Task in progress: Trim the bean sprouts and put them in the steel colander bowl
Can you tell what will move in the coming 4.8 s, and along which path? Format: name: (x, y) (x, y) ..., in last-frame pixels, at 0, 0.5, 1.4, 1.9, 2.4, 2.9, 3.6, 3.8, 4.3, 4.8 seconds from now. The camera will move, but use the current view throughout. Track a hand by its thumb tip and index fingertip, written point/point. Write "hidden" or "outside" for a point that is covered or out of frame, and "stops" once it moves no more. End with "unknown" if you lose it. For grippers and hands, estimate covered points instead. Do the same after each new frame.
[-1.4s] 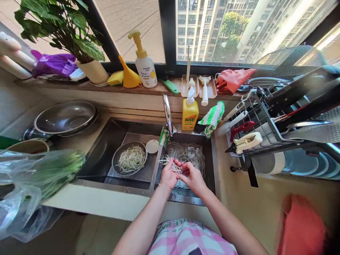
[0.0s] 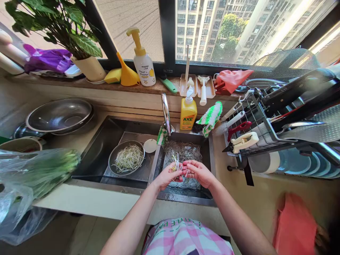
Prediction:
bunch of bean sprouts: (177, 168) (179, 171) (177, 165) (180, 168) (179, 168) (183, 169) (170, 171) (157, 171) (151, 179) (153, 184)
left hand: (183, 171)/(183, 167) (185, 172)/(185, 168) (187, 169)/(183, 167) (189, 171)/(187, 169) (188, 172)/(186, 169) (190, 173)/(188, 171) (174, 175)/(174, 173) (157, 176)/(159, 174) (151, 188)/(152, 187) (156, 191)/(159, 190)
right hand: (188, 165)/(184, 164) (185, 169)/(185, 166) (187, 169)/(185, 172) (189, 171)/(190, 174) (186, 172)/(184, 170) (189, 170)/(189, 173) (192, 171)/(189, 170) (190, 175)/(188, 175) (160, 172)/(157, 170) (165, 176)/(164, 177)

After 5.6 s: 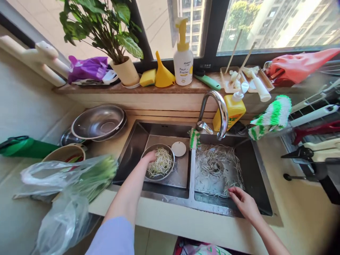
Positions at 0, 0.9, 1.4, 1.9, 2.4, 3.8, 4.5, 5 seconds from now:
left hand: (160, 152)/(159, 150) (159, 149)/(160, 150) (209, 166)/(204, 162) (156, 152)/(156, 154) (159, 159)/(159, 161) (191, 190)/(193, 188) (166, 168)/(166, 171) (165, 164)/(167, 163)
right hand: (230, 193)/(229, 193) (221, 188)/(220, 193) (229, 192)/(230, 197) (227, 195)/(227, 199) (196, 176)/(195, 181) (208, 188)/(207, 188) (219, 193)/(219, 193) (197, 180)/(195, 179)

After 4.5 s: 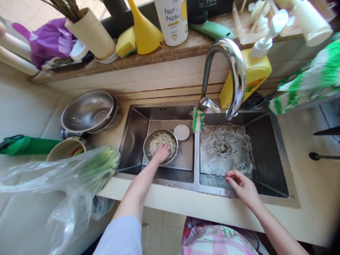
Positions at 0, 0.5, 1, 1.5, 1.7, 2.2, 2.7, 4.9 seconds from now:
left hand: (169, 153)/(170, 155) (166, 151)/(168, 149) (172, 154)/(174, 155) (166, 151)/(167, 151) (164, 155)/(164, 155) (172, 154)/(172, 155) (172, 155)/(172, 156) (220, 162)/(218, 161)
right hand: (226, 177)/(226, 176) (201, 165)/(199, 164) (183, 158)/(181, 159) (207, 152)/(205, 154) (226, 166)/(225, 163) (225, 171)/(223, 170) (227, 169)/(226, 169) unknown

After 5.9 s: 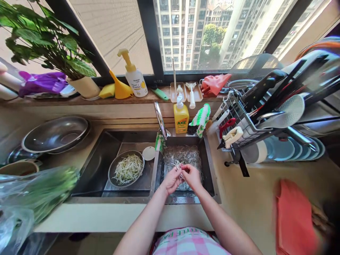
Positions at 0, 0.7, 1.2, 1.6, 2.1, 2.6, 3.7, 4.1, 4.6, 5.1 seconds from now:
bunch of bean sprouts: (178, 169) (178, 171) (178, 174) (178, 176) (177, 177) (179, 177) (183, 171) (184, 175) (183, 175) (179, 172)
left hand: (181, 168)/(183, 165) (182, 170)/(183, 168) (181, 171)/(181, 170) (180, 173)/(180, 167) (184, 178)/(183, 174) (187, 178)/(185, 176) (184, 176)/(185, 176) (186, 177)/(186, 179) (185, 179)/(187, 177) (183, 175)/(182, 176)
right hand: (182, 170)/(181, 169) (187, 167)/(183, 161) (184, 172)/(185, 174) (184, 175)/(185, 177) (189, 171)/(187, 166) (191, 169)/(189, 172) (190, 164)/(187, 163) (189, 168)/(188, 169) (188, 173)/(185, 174) (194, 162)/(193, 163)

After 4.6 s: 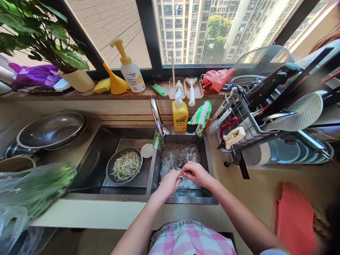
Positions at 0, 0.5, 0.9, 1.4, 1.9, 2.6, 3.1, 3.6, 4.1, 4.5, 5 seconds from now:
bunch of bean sprouts: (181, 176) (176, 172) (175, 174) (176, 175) (176, 180) (176, 176) (178, 170) (178, 173) (176, 175) (177, 175) (174, 175)
left hand: (182, 180)/(185, 177) (180, 176)/(179, 176) (180, 175)/(180, 173) (181, 173)/(181, 174) (183, 176)/(183, 178) (179, 172)/(182, 174) (180, 170)/(182, 170) (180, 171)/(183, 172) (178, 172)/(181, 171) (184, 174)/(182, 171) (180, 173)/(180, 169)
right hand: (185, 174)/(182, 174) (191, 162)/(191, 163) (182, 170)/(181, 169) (187, 165)/(186, 166) (181, 170)/(181, 171) (186, 164)/(187, 165) (188, 169)/(187, 170) (191, 166)/(189, 165) (186, 170)/(187, 171) (184, 171)/(183, 172) (187, 168)/(186, 169)

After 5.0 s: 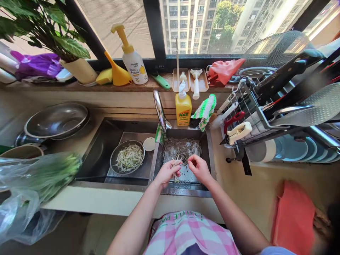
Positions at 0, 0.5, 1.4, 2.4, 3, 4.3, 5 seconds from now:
bunch of bean sprouts: (175, 168) (170, 162) (173, 164) (178, 167) (177, 165) (174, 160) (173, 159)
left hand: (182, 166)/(182, 163) (170, 157)/(170, 155) (173, 159)/(172, 158) (181, 165)/(182, 164) (180, 162)/(180, 159) (174, 156)/(174, 157) (171, 155)/(172, 156)
right hand: (189, 162)/(188, 163) (178, 174)/(179, 171) (183, 168)/(184, 170) (186, 163)/(188, 163) (185, 167)/(183, 166) (181, 168)/(181, 170) (182, 165)/(183, 168)

